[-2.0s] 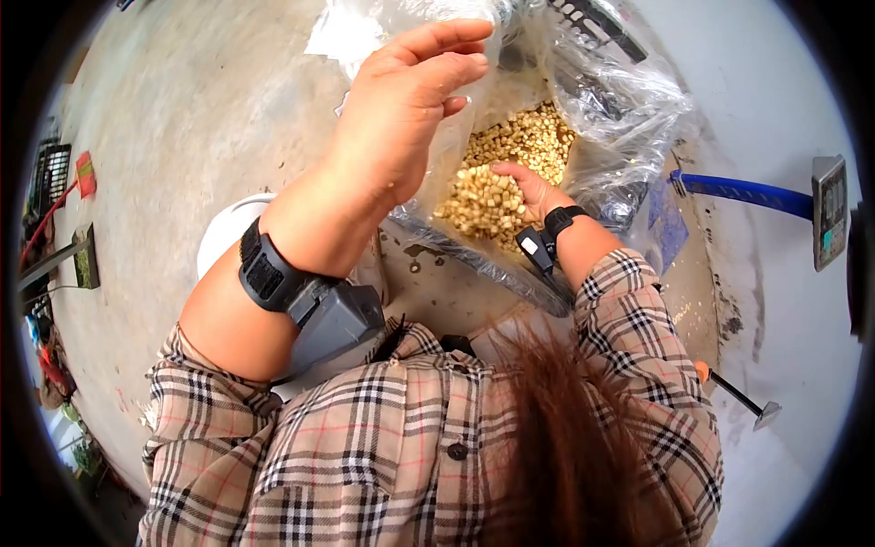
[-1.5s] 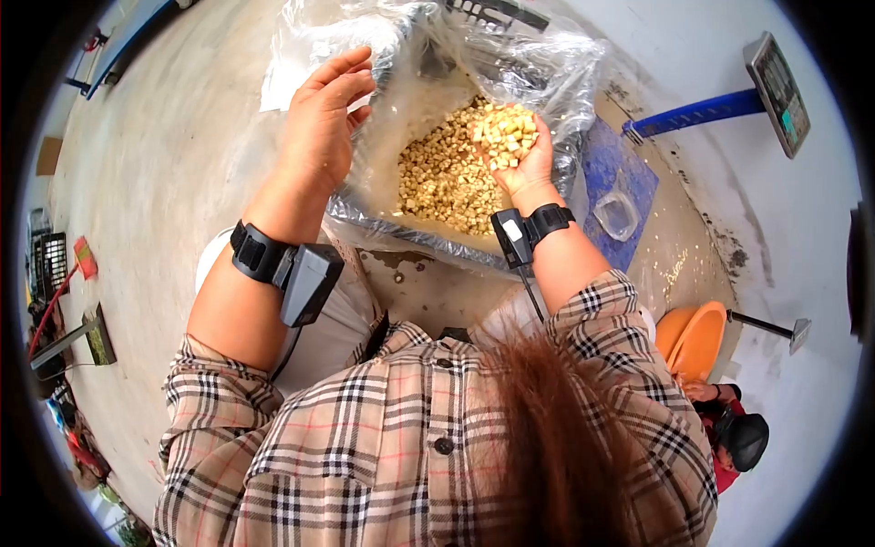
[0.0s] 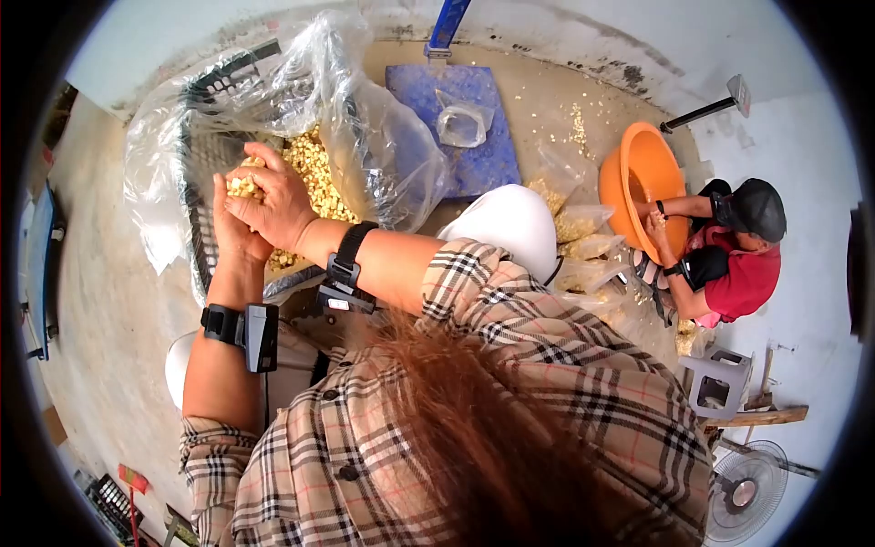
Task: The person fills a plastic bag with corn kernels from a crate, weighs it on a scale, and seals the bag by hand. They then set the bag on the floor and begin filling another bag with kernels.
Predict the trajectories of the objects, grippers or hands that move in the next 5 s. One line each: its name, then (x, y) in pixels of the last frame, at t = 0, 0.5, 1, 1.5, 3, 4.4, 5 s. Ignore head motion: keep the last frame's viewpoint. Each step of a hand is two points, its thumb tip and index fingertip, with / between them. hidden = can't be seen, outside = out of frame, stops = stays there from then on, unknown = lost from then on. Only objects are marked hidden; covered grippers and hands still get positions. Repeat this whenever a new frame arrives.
handful of yellow corn kernels: (247, 182) (254, 183) (251, 176) (255, 190) (269, 179) (259, 204) (261, 209)
left hand: (220, 174)/(256, 160) (246, 166)/(259, 155) (233, 155)/(254, 142) (247, 169)/(256, 164) (239, 174)/(243, 154) (221, 180)/(270, 171) (255, 179)/(265, 177)
right hand: (236, 194)/(238, 173) (238, 188)/(231, 174) (232, 173)/(233, 165) (233, 194)/(235, 187) (270, 144)/(249, 158) (249, 212)/(246, 202) (247, 222)/(252, 212)

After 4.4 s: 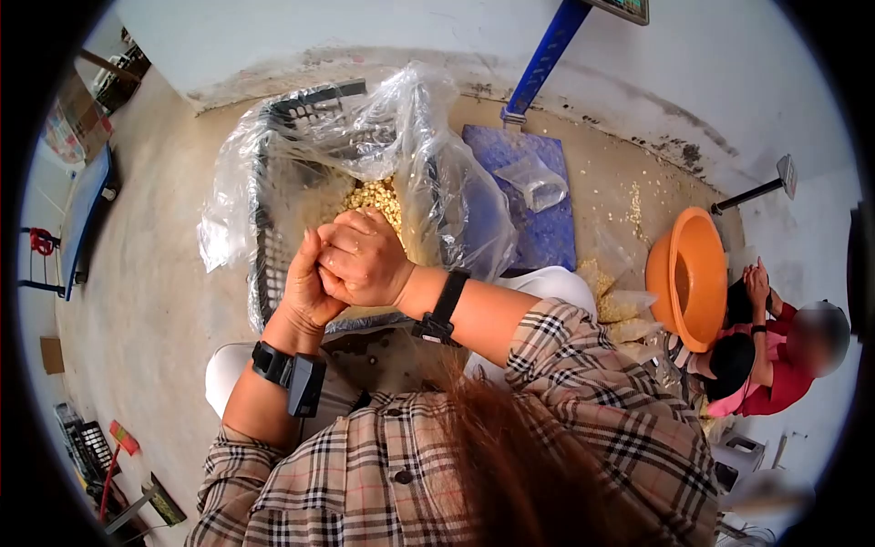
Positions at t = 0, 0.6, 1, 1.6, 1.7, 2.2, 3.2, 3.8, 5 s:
handful of yellow corn kernels: (339, 257) (338, 259) (332, 257) (340, 246) (332, 246) (348, 238) (342, 253) stops
left hand: (306, 227)/(353, 228) (336, 230)/(346, 230) (330, 225)/(347, 226) (319, 212)/(347, 214) (309, 211)/(345, 207) (327, 220)/(339, 210) (312, 222)/(349, 211) (328, 226)/(363, 225) (333, 214)/(352, 217)
right hand: (329, 262)/(327, 254) (323, 268)/(329, 260) (317, 265)/(328, 258) (327, 254)/(332, 246) (325, 254)/(328, 239) (354, 202)/(335, 212) (322, 254)/(317, 239) (329, 263)/(330, 258) (320, 266)/(320, 258)

